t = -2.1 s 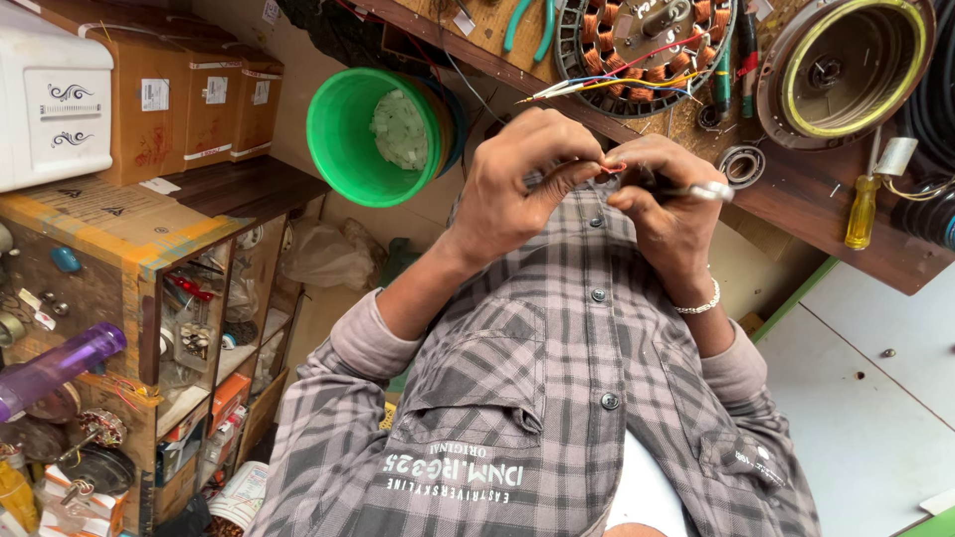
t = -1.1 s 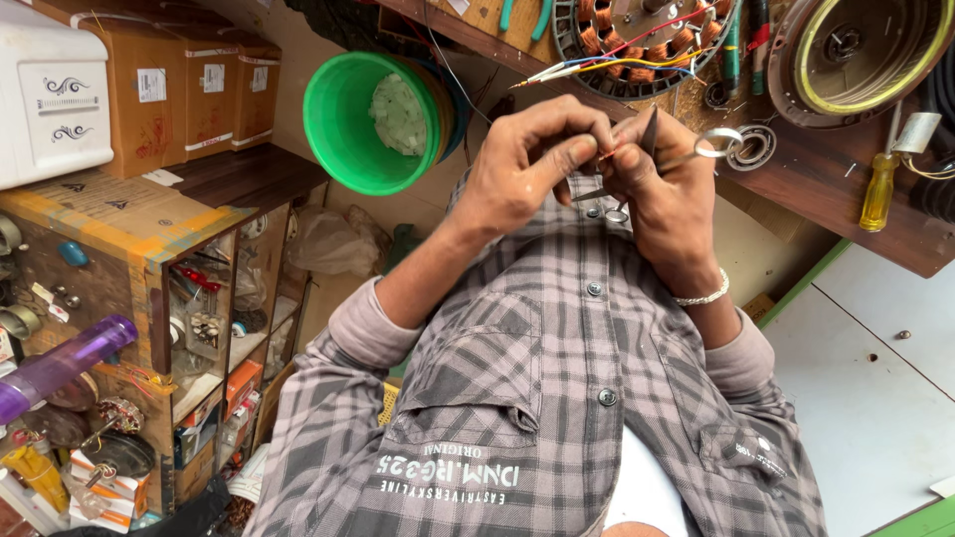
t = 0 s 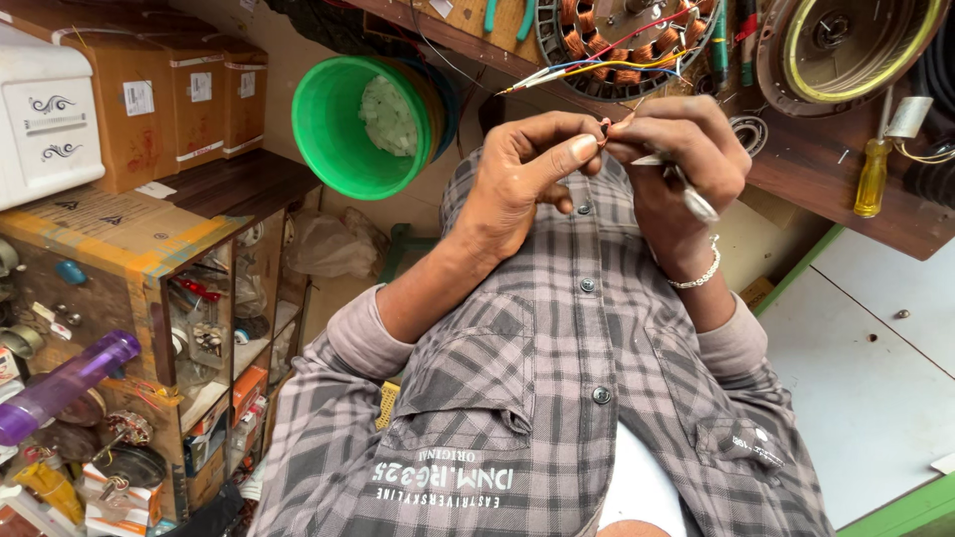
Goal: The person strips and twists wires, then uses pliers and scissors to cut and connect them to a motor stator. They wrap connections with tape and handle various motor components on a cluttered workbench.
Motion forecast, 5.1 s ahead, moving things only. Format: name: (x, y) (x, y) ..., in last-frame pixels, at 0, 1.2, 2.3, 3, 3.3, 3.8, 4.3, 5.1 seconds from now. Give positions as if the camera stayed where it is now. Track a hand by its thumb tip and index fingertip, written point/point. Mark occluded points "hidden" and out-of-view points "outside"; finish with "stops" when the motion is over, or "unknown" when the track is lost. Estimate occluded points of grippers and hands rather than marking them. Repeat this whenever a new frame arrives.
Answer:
steel scissors: (679, 179) (696, 191) (728, 154) (792, 179) (715, 178) (671, 192) (672, 182) (902, 262)
short wire piece with copper strands: (606, 134) (627, 155) (655, 150) (676, 85) (695, 78) hidden hidden (682, 10)
left hand: (583, 141)/(601, 140) (612, 155)/(623, 147) (638, 159)/(637, 134) (648, 87)/(666, 97) (665, 75)/(678, 99) (643, 94)/(653, 85) (672, 15)/(703, 29) (644, 15)/(668, 24)
right hand: (606, 128)/(624, 121) (630, 147)/(652, 146) (670, 148)/(731, 73) (883, 154)/(882, 99) (773, 133)/(741, 130) (724, 133)/(642, 104) (690, 201)/(744, 140) (800, 279)/(817, 216)

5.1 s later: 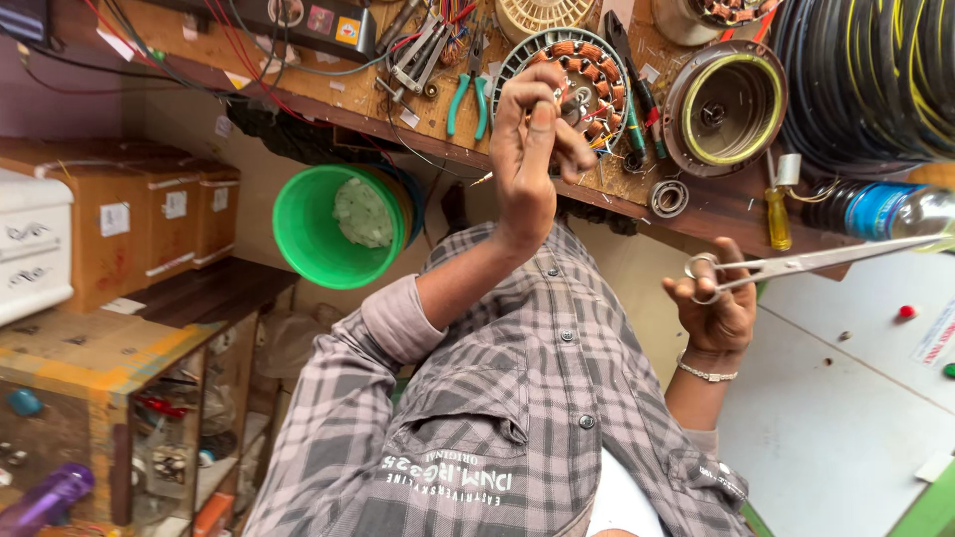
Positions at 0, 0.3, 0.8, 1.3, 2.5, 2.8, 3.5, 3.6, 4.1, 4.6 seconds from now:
steel scissors: (791, 264) (780, 213) (608, 202) (619, 249) (624, 108) stops
short wire piece with copper strands: (564, 98) (592, 113) (615, 172) (594, 157) (499, 189) (492, 205) (502, 215) (496, 206) (491, 207) (489, 218)
left hand: (538, 104)/(557, 108) (579, 107)/(594, 102) (598, 177)/(605, 168) (583, 153)/(595, 150) (471, 170)/(502, 186) (483, 187)/(486, 210) (505, 219)/(488, 210) (501, 213)/(481, 206) (487, 230)/(472, 190) (482, 216)/(479, 231)
right hand: (722, 292)/(721, 239) (718, 265)/(708, 214) (579, 289)/(578, 219) (607, 263)/(607, 235) (509, 197)/(517, 181) (496, 203)/(500, 195) (510, 234)/(513, 215) (493, 217)/(508, 201) (503, 217)/(502, 227) (490, 219)/(502, 215)

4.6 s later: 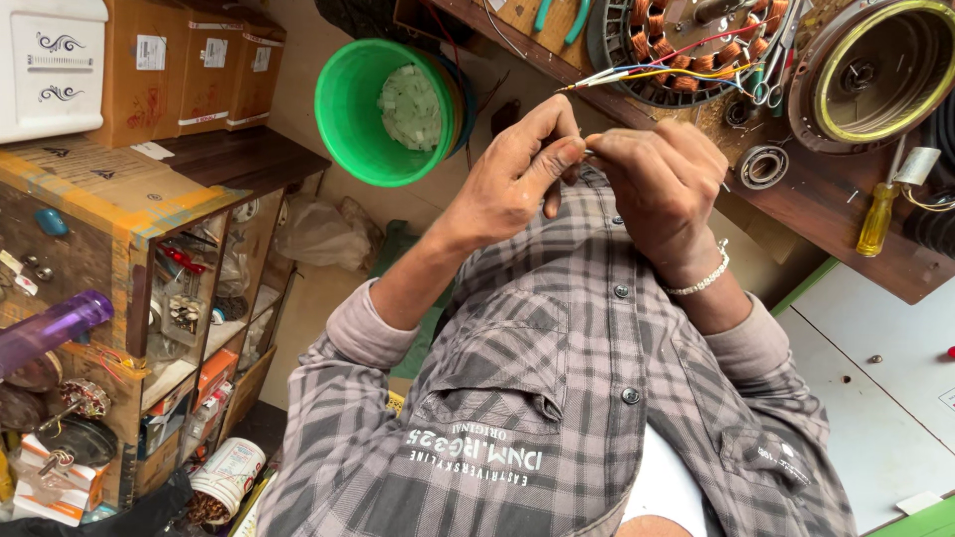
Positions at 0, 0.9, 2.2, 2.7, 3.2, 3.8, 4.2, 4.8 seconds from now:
short wire piece with copper strands: (585, 149) (569, 186) (582, 90) (599, 76) (591, 73) (589, 87) (582, 90) (668, 137)
colored stator lead wires with white sleeves: (607, 76) (607, 76) (601, 74) (619, 57) (612, 47) (602, 72) (592, 79) (628, 99)
left hand: (579, 145)/(567, 161) (533, 181)/(542, 169) (561, 96)/(583, 83) (568, 94)/(591, 67) (584, 52)/(583, 53) (578, 101)/(577, 75) (580, 84)/(576, 81) (594, 82)/(583, 104)
right hand: (585, 151)/(602, 149) (578, 175)/(579, 213) (593, 104)/(594, 89) (602, 89)/(611, 80) (602, 68)/(611, 64) (604, 85)/(612, 75) (599, 90)/(603, 84) (668, 118)/(676, 107)

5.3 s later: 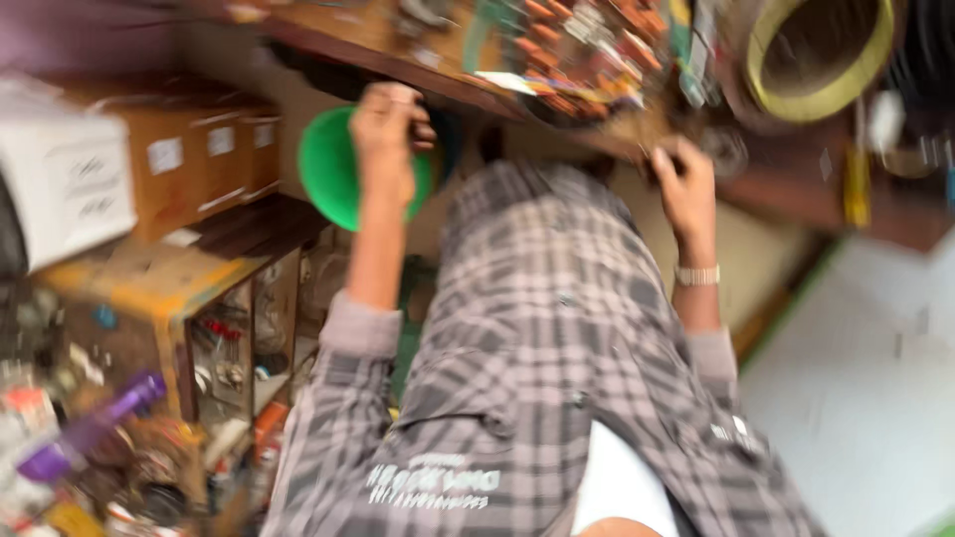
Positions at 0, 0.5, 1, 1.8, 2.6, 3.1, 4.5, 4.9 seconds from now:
short wire piece with copper strands: (648, 158) (651, 153) (644, 221) (655, 214) (539, 155) (504, 190) hidden hidden
yellow-taped soldering tool with cable: hidden hidden outside outside (416, 12) hidden (678, 144) (696, 58)
left hand: (405, 93)/(407, 103) (396, 4)/(389, 0) outside outside (402, 11)/(397, 1) outside (605, 81)/(595, 71) (614, 61)/(618, 21)
right hand: (655, 154)/(650, 162) (658, 154)/(654, 148) (653, 209)/(646, 204) (666, 204)/(658, 199) (557, 148)/(550, 142) (519, 182)/(514, 179) (686, 145)/(682, 123) (720, 30)/(702, 21)

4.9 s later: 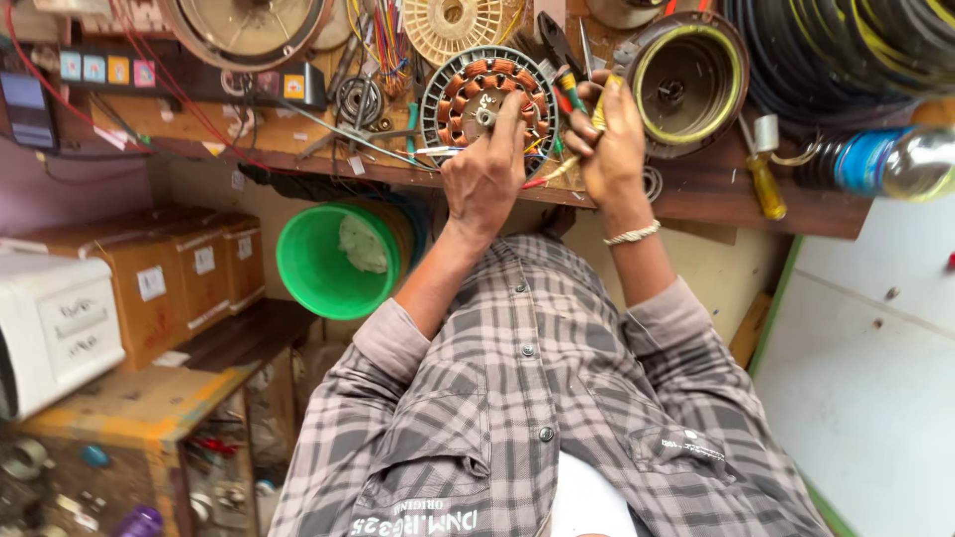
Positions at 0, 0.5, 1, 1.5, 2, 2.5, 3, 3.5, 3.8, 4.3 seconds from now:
yellow-taped soldering tool with cable: (603, 112) (577, 72) (552, 87) (548, 77) (541, 78) stops
left hand: (524, 129)/(518, 97) (519, 92)/(501, 73) (514, 74)/(500, 61) (512, 80)/(503, 65) (510, 77)/(500, 65) (508, 78)/(500, 64) (508, 80)/(500, 66) (509, 75)/(502, 67) stops
right hand: (617, 86)/(600, 81) (589, 52)/(560, 53) (549, 67)/(540, 71) (550, 66)/(542, 73) (543, 70)/(535, 77) stops

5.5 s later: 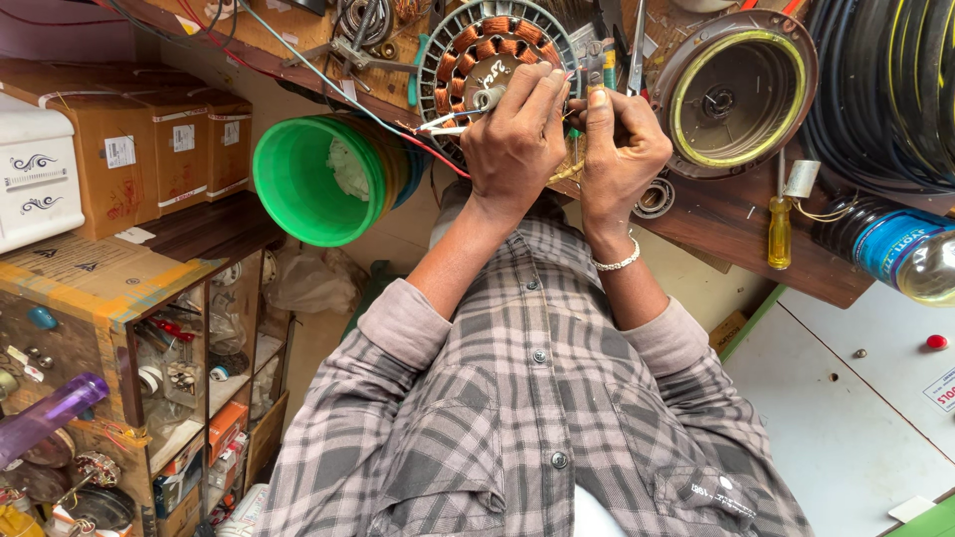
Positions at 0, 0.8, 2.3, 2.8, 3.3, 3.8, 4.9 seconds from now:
yellow-taped soldering tool with cable: (594, 92) (592, 91) (613, 120) (607, 136) (601, 137) stops
left hand: (564, 84)/(557, 74) (565, 84)/(558, 74) (570, 119)/(560, 101) (575, 119)/(569, 108) (578, 119)/(567, 119) stops
right hand: (597, 94)/(587, 94) (595, 94)/(584, 97) (622, 121)/(608, 108) (614, 131)/(602, 132) (607, 131)/(594, 133) stops

